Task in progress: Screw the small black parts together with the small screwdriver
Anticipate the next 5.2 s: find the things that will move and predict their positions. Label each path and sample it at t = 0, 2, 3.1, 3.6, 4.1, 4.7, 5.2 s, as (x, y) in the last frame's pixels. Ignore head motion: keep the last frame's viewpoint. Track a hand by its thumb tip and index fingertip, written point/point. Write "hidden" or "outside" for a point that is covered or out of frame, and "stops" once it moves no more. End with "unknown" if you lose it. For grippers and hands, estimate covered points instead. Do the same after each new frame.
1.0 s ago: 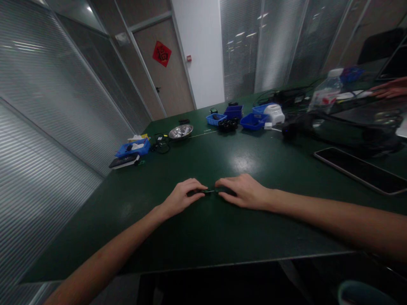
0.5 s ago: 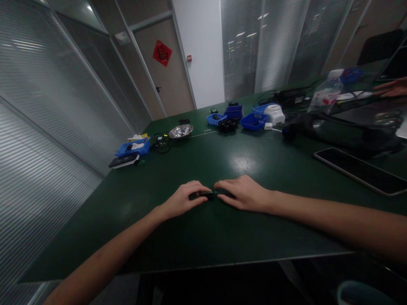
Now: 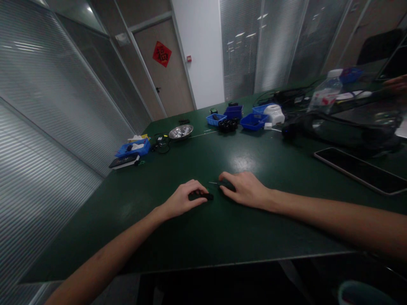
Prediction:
small black plastic part: (202, 196) (113, 180) stops
left hand: (206, 201)/(208, 194) (117, 181)/(115, 180) (117, 181)/(118, 178) stops

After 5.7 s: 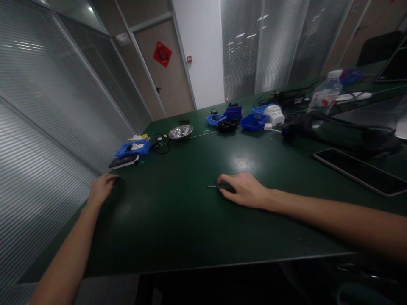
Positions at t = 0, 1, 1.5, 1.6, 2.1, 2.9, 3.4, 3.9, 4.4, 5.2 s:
small dark-handled screwdriver: (223, 186) (222, 187) (221, 187) (220, 187) (220, 187) (217, 187) (216, 190) (215, 191) (214, 195) (217, 187)
small black plastic part: (116, 180) (116, 178) (114, 179) (114, 180) (133, 175) (192, 190) (191, 193) (191, 194) (192, 196) (194, 199)
right hand: (222, 191)/(220, 185) (221, 191)/(218, 184) (220, 190)/(217, 184) (220, 190)/(217, 183) (218, 190)/(216, 185) (216, 192)/(215, 187) (217, 195)/(213, 189) (213, 195)/(211, 191) (212, 201)/(208, 194) (214, 190)/(213, 188)

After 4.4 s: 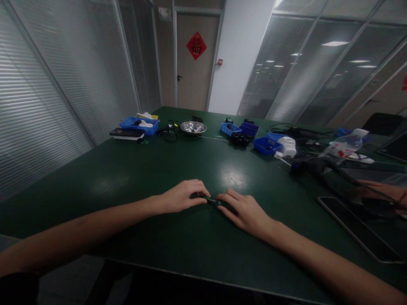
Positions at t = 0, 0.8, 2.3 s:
small dark-handled screwdriver: (224, 204) (229, 197) (225, 198)
small black plastic part: (202, 197) (204, 201) (113, 151)
left hand: (208, 203)/(210, 201) (209, 208)/(216, 189) (113, 152)/(115, 149)
right hand: (221, 209)/(216, 201) (225, 199)/(223, 196) (222, 199)/(220, 196)

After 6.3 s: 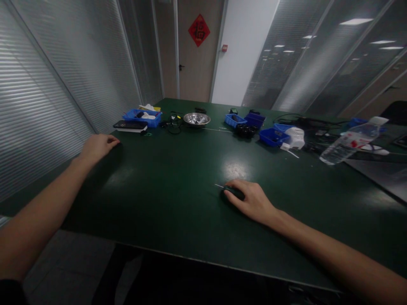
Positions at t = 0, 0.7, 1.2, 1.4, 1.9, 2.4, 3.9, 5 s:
small dark-handled screwdriver: (231, 191) (236, 189) (235, 190) (235, 192) (235, 193) (234, 194) (227, 196) (225, 200)
small black plastic part: (115, 141) (207, 178) (208, 182) (208, 184) (209, 185) (208, 185) (207, 191) (209, 193)
left hand: (120, 146)/(118, 142) (209, 181)/(215, 178) (214, 188)/(218, 183) (214, 189)/(218, 185) (215, 190)/(220, 188) (214, 188)/(219, 188) (213, 198)/(220, 194) (215, 202)/(222, 197)
right hand: (227, 193)/(226, 189) (233, 192)/(229, 188) (233, 193)/(230, 190) (232, 194)/(229, 191) (233, 195)/(228, 190) (231, 197)/(227, 190) (225, 201)/(221, 194) (225, 205)/(220, 197)

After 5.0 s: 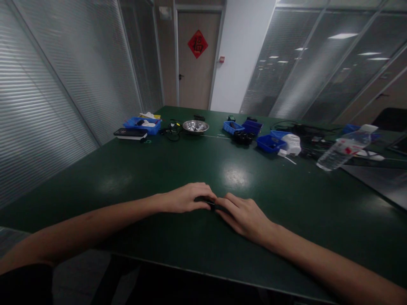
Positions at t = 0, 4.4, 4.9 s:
small black plastic part: (205, 201) (132, 152) (132, 152)
left hand: (211, 210)/(217, 205) (127, 148)/(124, 146) (131, 151)/(129, 148)

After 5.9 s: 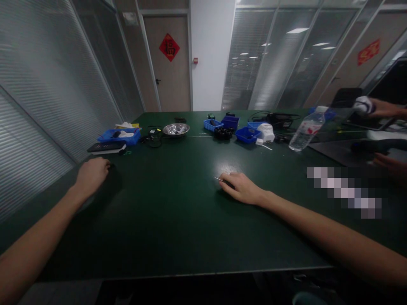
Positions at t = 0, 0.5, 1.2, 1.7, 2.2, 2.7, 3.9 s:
small dark-handled screwdriver: (226, 181) (226, 182) (222, 181) (217, 192) (216, 197) (210, 199) (220, 184)
small black plastic part: (111, 166) (121, 167) (136, 169) (190, 193) (190, 195) (192, 197) (190, 199)
right hand: (221, 185)/(221, 185) (221, 185)/(221, 185) (218, 185)/(214, 180) (215, 198)/(212, 193) (213, 201)/(207, 195) (212, 204)/(204, 197) (215, 187)/(213, 183)

